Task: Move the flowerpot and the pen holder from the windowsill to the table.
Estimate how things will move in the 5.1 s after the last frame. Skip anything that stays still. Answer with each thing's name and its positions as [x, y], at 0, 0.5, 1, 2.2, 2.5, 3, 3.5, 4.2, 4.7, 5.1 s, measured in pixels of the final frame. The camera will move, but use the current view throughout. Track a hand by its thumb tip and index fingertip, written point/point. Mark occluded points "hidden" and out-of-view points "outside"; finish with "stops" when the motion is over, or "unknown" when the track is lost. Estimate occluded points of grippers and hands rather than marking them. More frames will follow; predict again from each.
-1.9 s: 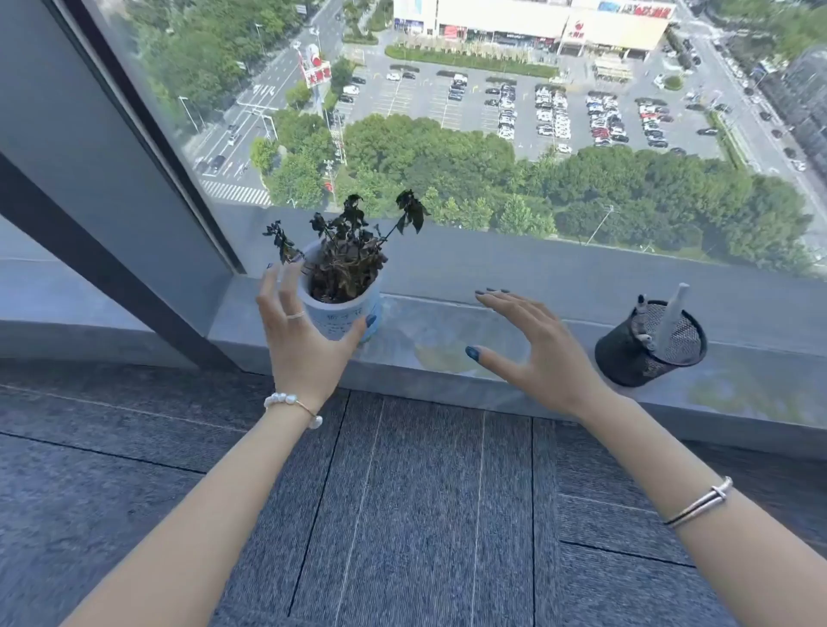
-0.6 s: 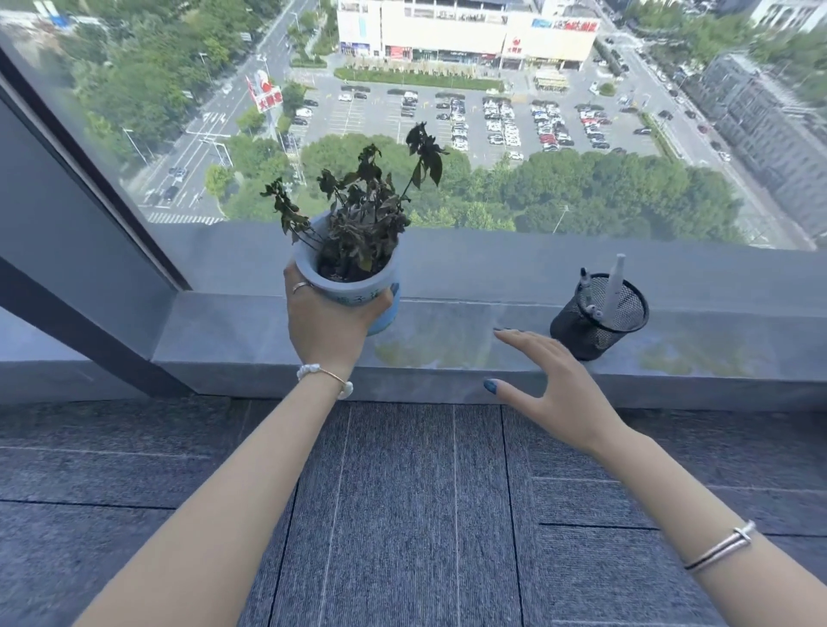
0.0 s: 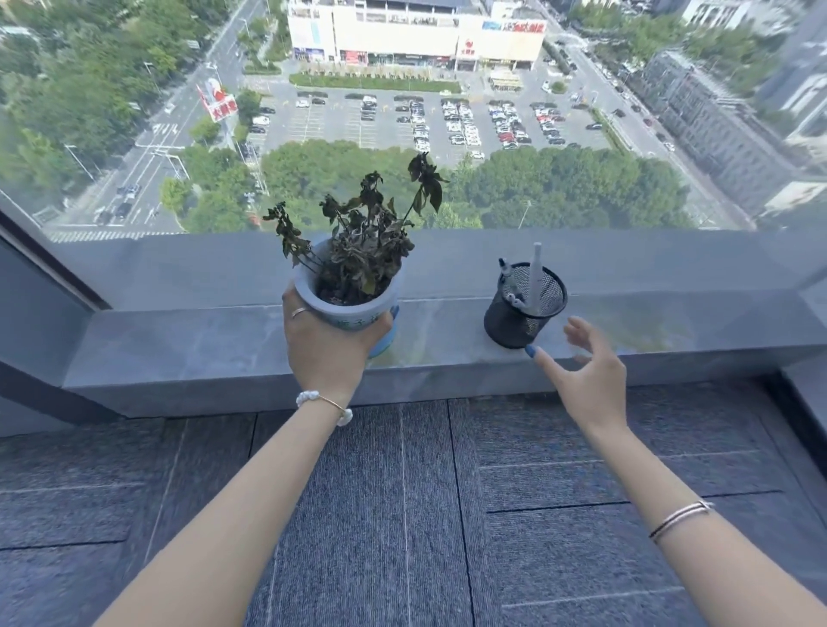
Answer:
light blue flowerpot with wilted plant: [350, 297] [374, 302] [378, 304] [279, 142] hidden hidden hidden hidden hidden hidden
black mesh pen holder with pens: [525, 306] [527, 310] [528, 308] [610, 127] hidden hidden hidden hidden hidden hidden
left hand: [393, 306]/[317, 272] [418, 312]/[344, 278] [423, 316]/[346, 280] [382, 130]/[202, 64] unknown
right hand: [529, 348]/[565, 317] [503, 325]/[556, 299] [503, 318]/[549, 296] [549, 177]/[625, 98] unknown

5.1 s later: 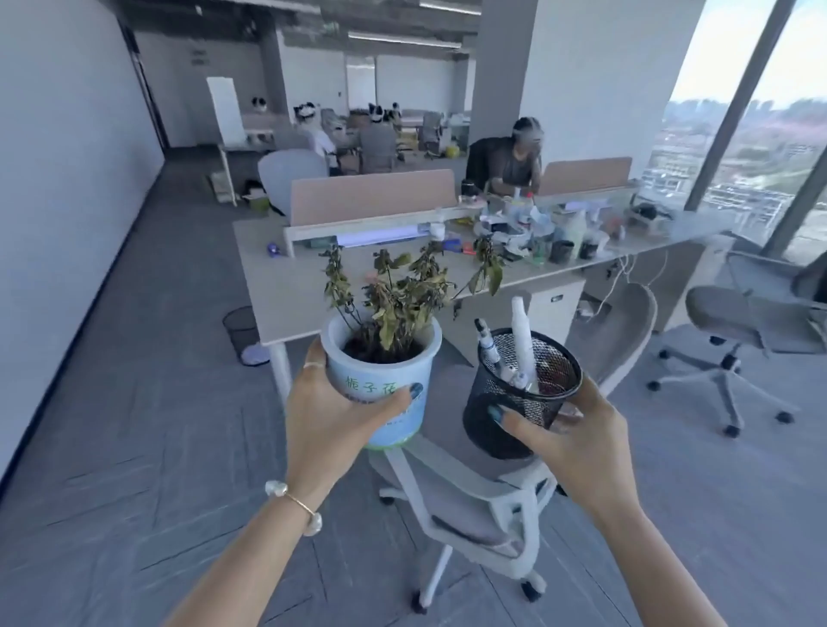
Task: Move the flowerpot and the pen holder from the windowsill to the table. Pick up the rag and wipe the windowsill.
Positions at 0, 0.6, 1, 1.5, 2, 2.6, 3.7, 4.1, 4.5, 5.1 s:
light blue flowerpot with wilted plant: [381, 371] [251, 298] [225, 261] [246, 240] [265, 250] [282, 268] stops
black mesh pen holder with pens: [519, 394] [337, 305] [286, 269] [291, 240] [295, 254] [295, 277] stops
left hand: [408, 398]/[369, 337] [260, 297]/[232, 263] [227, 257]/[207, 230] [251, 235]/[233, 215] [264, 242]/[256, 230] [272, 259]/[278, 248] [264, 230]/[275, 218] [311, 209]/[320, 208] [355, 242]/[360, 243] [361, 247]/[366, 248]
right hand: [497, 420]/[530, 374] [313, 314]/[331, 288] [263, 273]/[281, 254] [273, 243]/[288, 225] [280, 255]/[294, 242] [278, 276]/[300, 267] [321, 267]/[343, 263] [349, 256]/[360, 256] [363, 269]/[372, 269] [373, 261]/[374, 263]

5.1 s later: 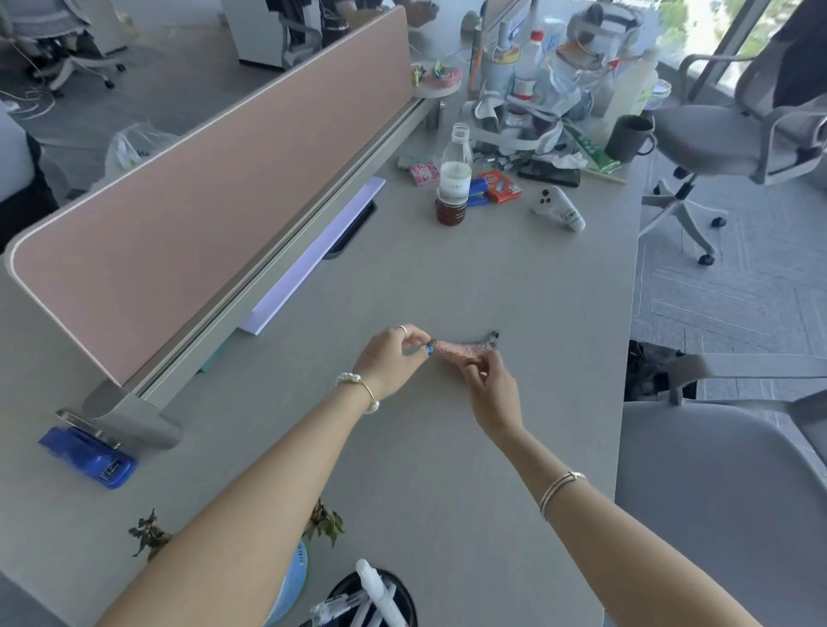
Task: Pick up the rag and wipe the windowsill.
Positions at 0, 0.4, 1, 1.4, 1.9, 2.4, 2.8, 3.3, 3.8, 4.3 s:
pink rag with dark edging: [463, 352] [582, 445] hidden hidden hidden hidden hidden hidden hidden hidden
left hand: [426, 349]/[428, 342] [535, 365]/[534, 358] unknown
right hand: [471, 365]/[474, 370] [655, 421]/[642, 434] unknown

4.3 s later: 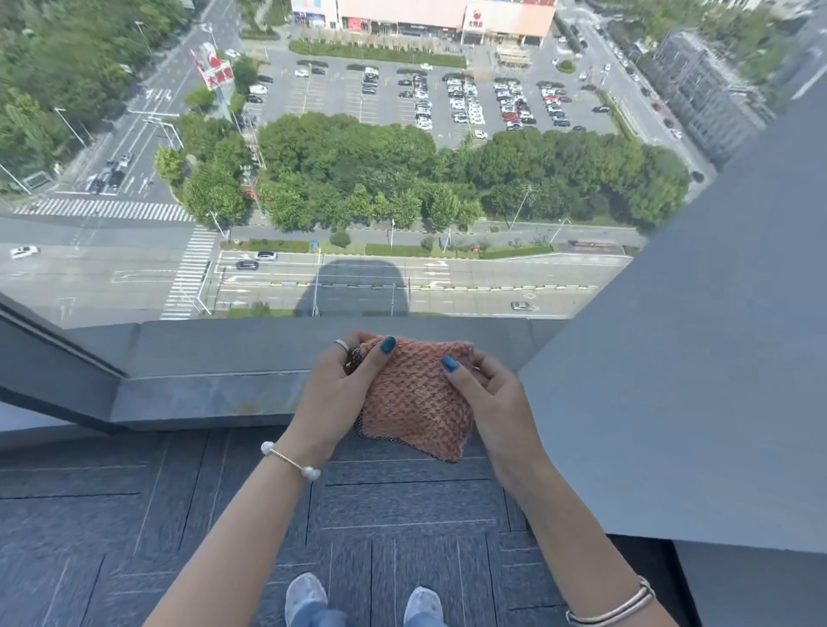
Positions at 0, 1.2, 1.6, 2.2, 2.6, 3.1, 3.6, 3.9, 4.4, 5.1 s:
pink rag with dark edging: [416, 396] [402, 395] [431, 398] [470, 389] [456, 393] [429, 393] [396, 400] [381, 406] [380, 420] [428, 425]
left hand: [391, 334]/[395, 346] [385, 368]/[387, 370] [366, 416]/[346, 378] [354, 411]/[343, 379] [356, 411]/[346, 380] [354, 415]/[343, 383] [354, 425]/[342, 391] [349, 432]/[340, 395] stops
right hand: [447, 366]/[440, 351] [410, 390]/[404, 384] [438, 390]/[433, 385] [467, 389]/[463, 393] [440, 395]/[454, 384] [414, 397]/[424, 382] [378, 409]/[377, 393] [364, 417]/[361, 400] [372, 441]/[363, 424] [425, 443]/[421, 427]

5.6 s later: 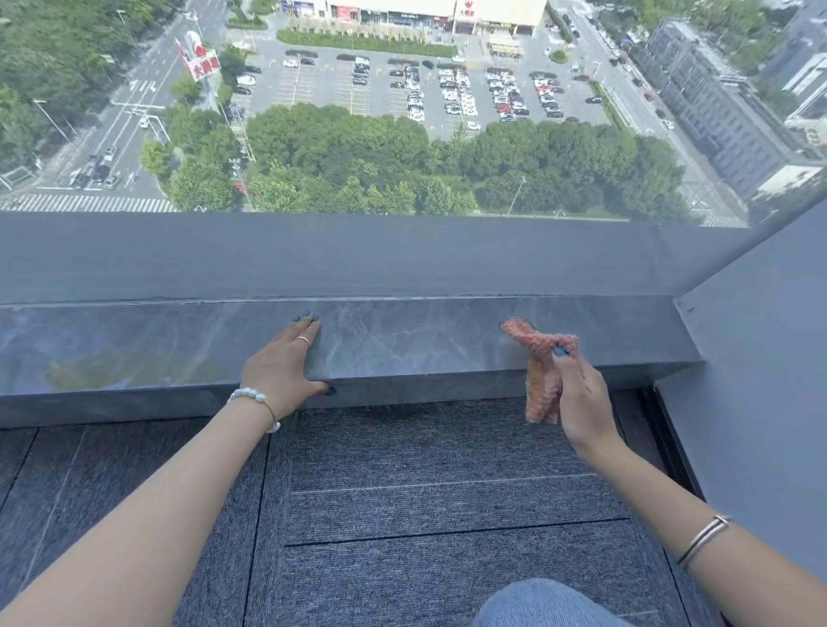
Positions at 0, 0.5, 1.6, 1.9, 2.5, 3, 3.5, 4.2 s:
pink rag with dark edging: [543, 363] [471, 330] [413, 331] [386, 334] [383, 343] [301, 325] [289, 324] [432, 288]
left hand: [335, 380]/[317, 307] [329, 381]/[313, 305] [311, 361]/[304, 278] [181, 373]/[199, 274] [177, 381]/[152, 300] [200, 371]/[163, 289] [228, 356]/[194, 273] [334, 320]/[308, 240]
right hand: [555, 350]/[535, 371] [440, 343]/[449, 323] [380, 347]/[387, 334] [352, 345]/[363, 325] [344, 359]/[371, 329] [251, 340]/[278, 306] [274, 369]/[264, 337] [426, 326]/[408, 297]

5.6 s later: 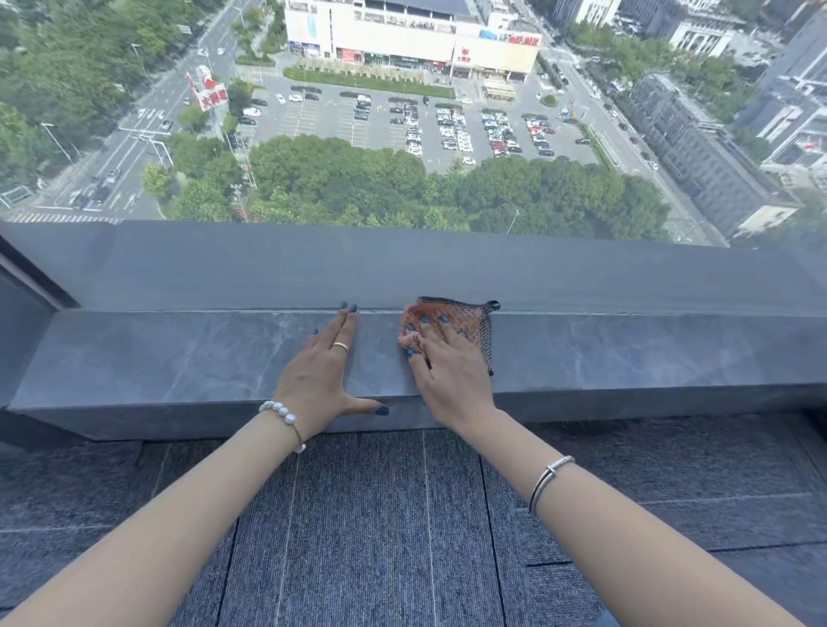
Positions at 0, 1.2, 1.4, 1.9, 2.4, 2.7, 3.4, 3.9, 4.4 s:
pink rag with dark edging: [448, 332] [488, 345] [484, 335] hidden hidden hidden hidden hidden hidden
left hand: [394, 404]/[355, 298] [434, 325]/[435, 316] [432, 292]/[436, 280] unknown
right hand: [413, 348]/[416, 322] [525, 320]/[503, 315] [536, 308]/[513, 304] unknown

